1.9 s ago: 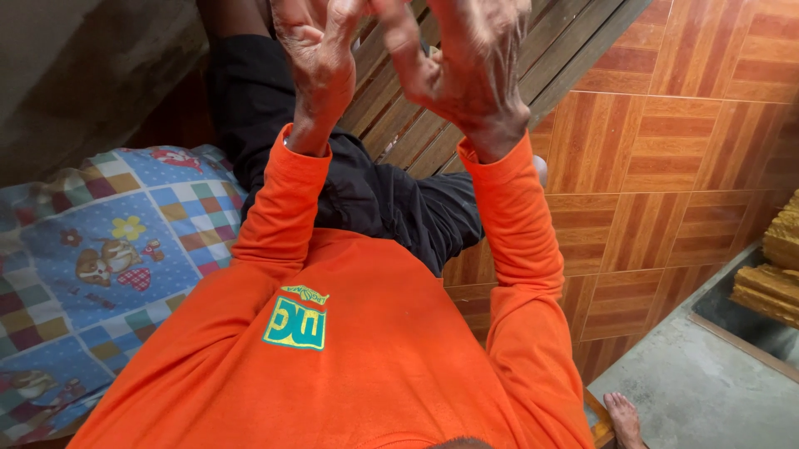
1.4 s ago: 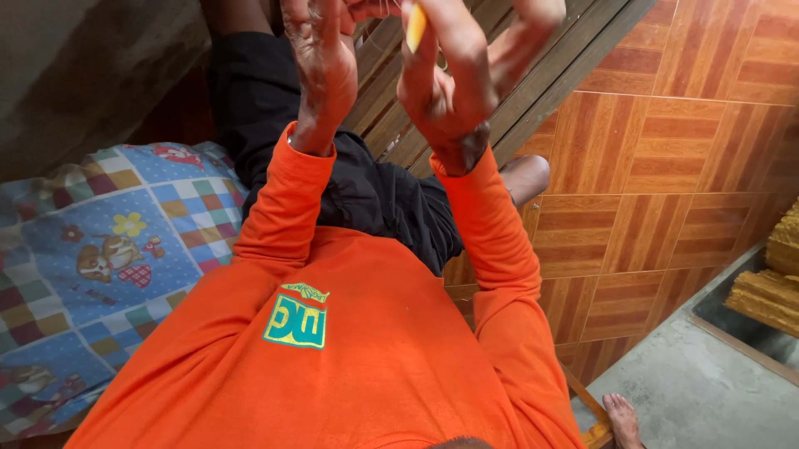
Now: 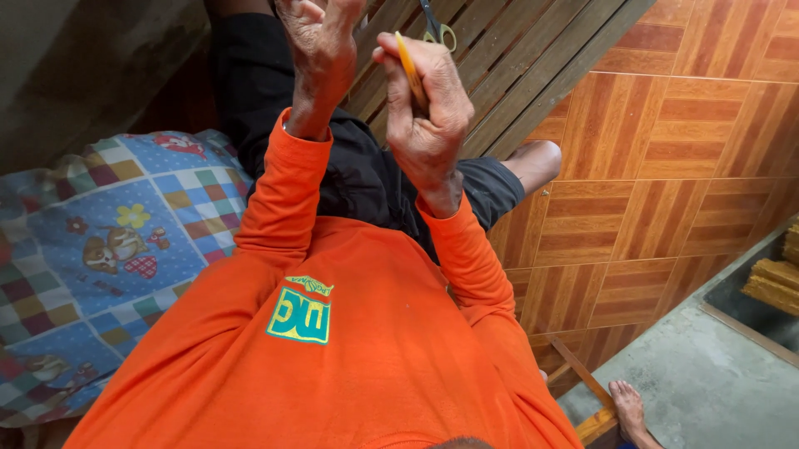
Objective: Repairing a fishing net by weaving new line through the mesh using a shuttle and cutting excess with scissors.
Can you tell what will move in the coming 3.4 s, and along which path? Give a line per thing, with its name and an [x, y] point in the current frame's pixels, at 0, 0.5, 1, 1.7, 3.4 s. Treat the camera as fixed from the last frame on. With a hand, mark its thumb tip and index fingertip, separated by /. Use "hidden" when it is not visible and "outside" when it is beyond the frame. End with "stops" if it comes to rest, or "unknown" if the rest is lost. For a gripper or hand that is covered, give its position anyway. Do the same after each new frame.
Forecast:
yellow netting shuttle: [411, 71] [433, 36] hidden hidden hidden
right hand: [389, 60]/[388, 40] [425, 62]/[419, 11] [460, 13]/outside outside/[419, 42] [431, 8]/[429, 52]

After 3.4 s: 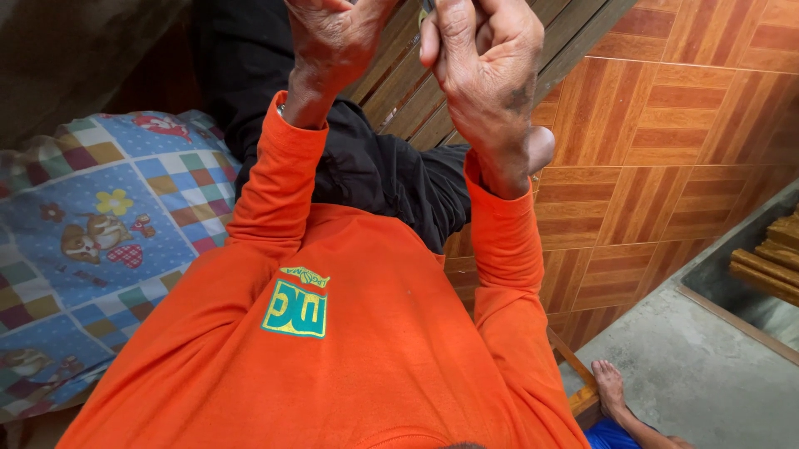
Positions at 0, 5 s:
right hand: outside/[439, 35] outside

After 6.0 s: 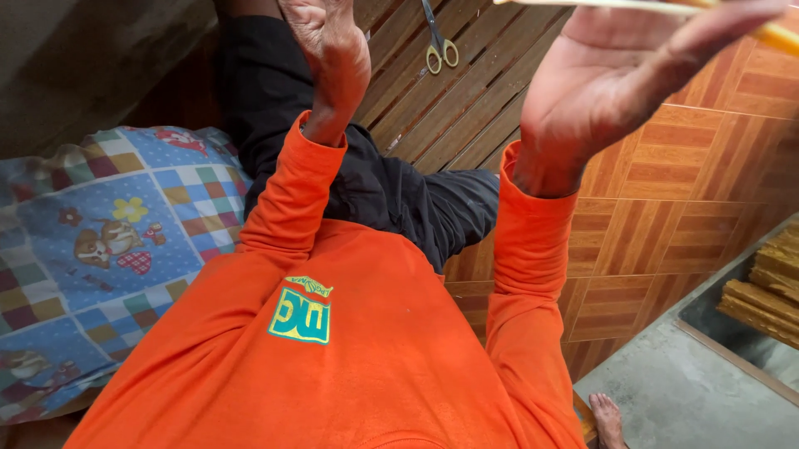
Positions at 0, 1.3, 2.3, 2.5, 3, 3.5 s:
yellow netting shuttle: [693, 9] hidden hidden hidden [475, 39] [567, 44]
left hand: outside/[322, 1] outside unknown
right hand: [707, 44]/[782, 1] [501, 0]/[498, 9] outside unknown

